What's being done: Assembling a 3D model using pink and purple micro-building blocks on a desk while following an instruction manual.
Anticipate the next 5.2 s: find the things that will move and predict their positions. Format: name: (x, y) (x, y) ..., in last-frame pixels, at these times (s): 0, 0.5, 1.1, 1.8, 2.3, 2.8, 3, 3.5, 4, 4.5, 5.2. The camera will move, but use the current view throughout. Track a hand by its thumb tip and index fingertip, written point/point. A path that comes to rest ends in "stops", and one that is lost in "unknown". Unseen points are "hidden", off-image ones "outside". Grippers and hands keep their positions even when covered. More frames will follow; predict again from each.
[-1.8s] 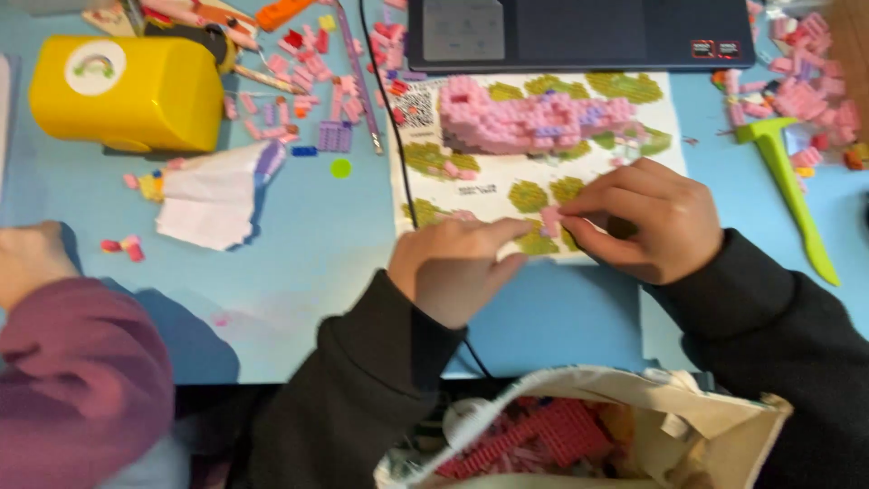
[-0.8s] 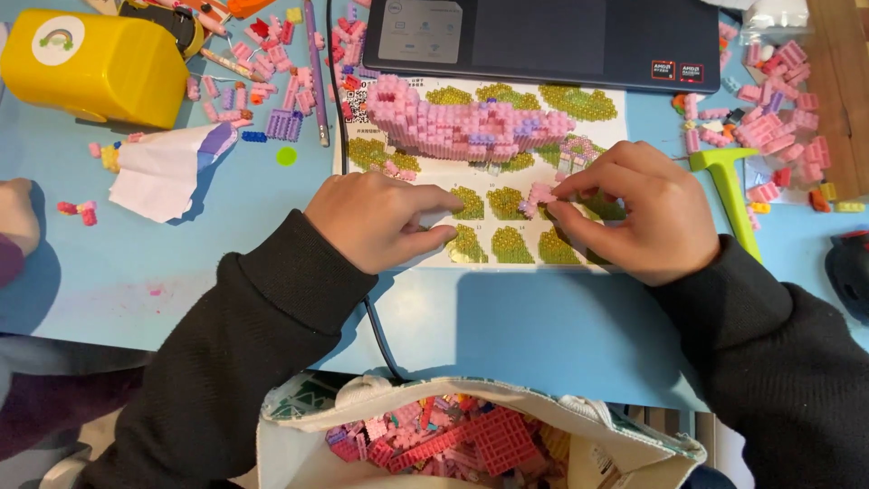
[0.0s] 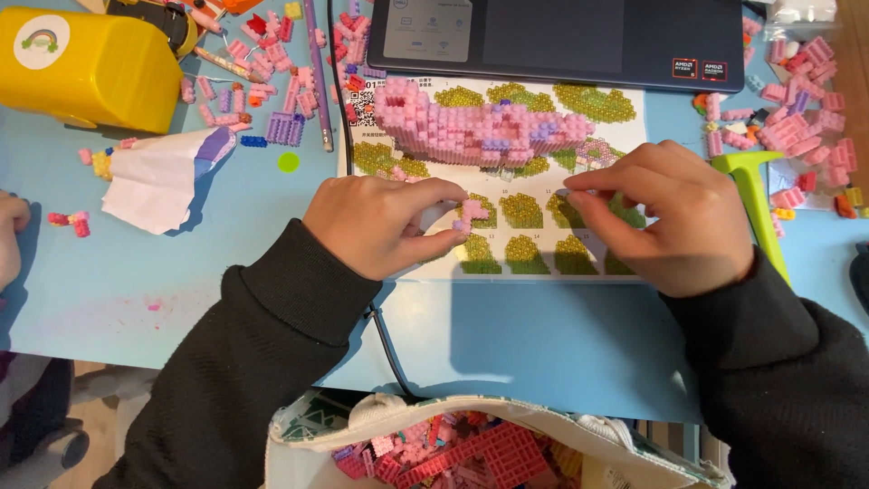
small pink and purple block cluster: (470, 215) (470, 225) (490, 229) stops
left hand: (462, 231)/(457, 197) (460, 245)/(455, 209) (479, 249)/(480, 207) (407, 266)/(414, 242) (250, 339)/(254, 316) (286, 323)/(295, 307) (265, 291)/(278, 280) (254, 262)/(263, 249) (248, 264)/(259, 251) (244, 266)/(253, 252) (243, 265)/(252, 254)
right hand: (578, 190)/(571, 187) (639, 199)/(631, 189) (623, 200)/(615, 191) (623, 204)/(621, 181) (537, 215)/(543, 196) (602, 35)/(610, 22) outside (584, 5)/(586, 16) (577, 8)/(581, 29) (559, 21)/(558, 41) (551, 20)/(553, 38)

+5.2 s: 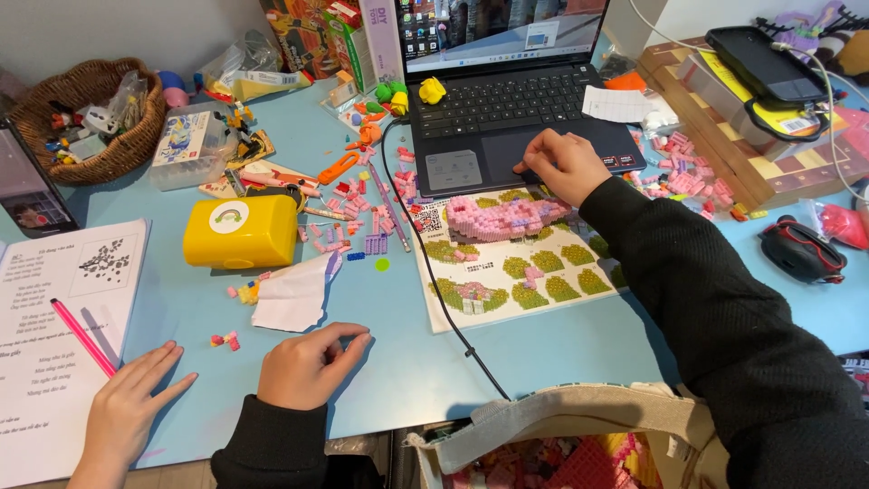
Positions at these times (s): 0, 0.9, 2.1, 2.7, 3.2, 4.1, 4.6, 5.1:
left hand: (363, 344)/(363, 337) (364, 344)/(364, 338) (471, 307)/(478, 295) (530, 293)/(520, 269) stops
right hand: (532, 151)/(534, 160) (508, 156)/(513, 164) (554, 272)/(551, 263) (555, 282)/(554, 269) stops

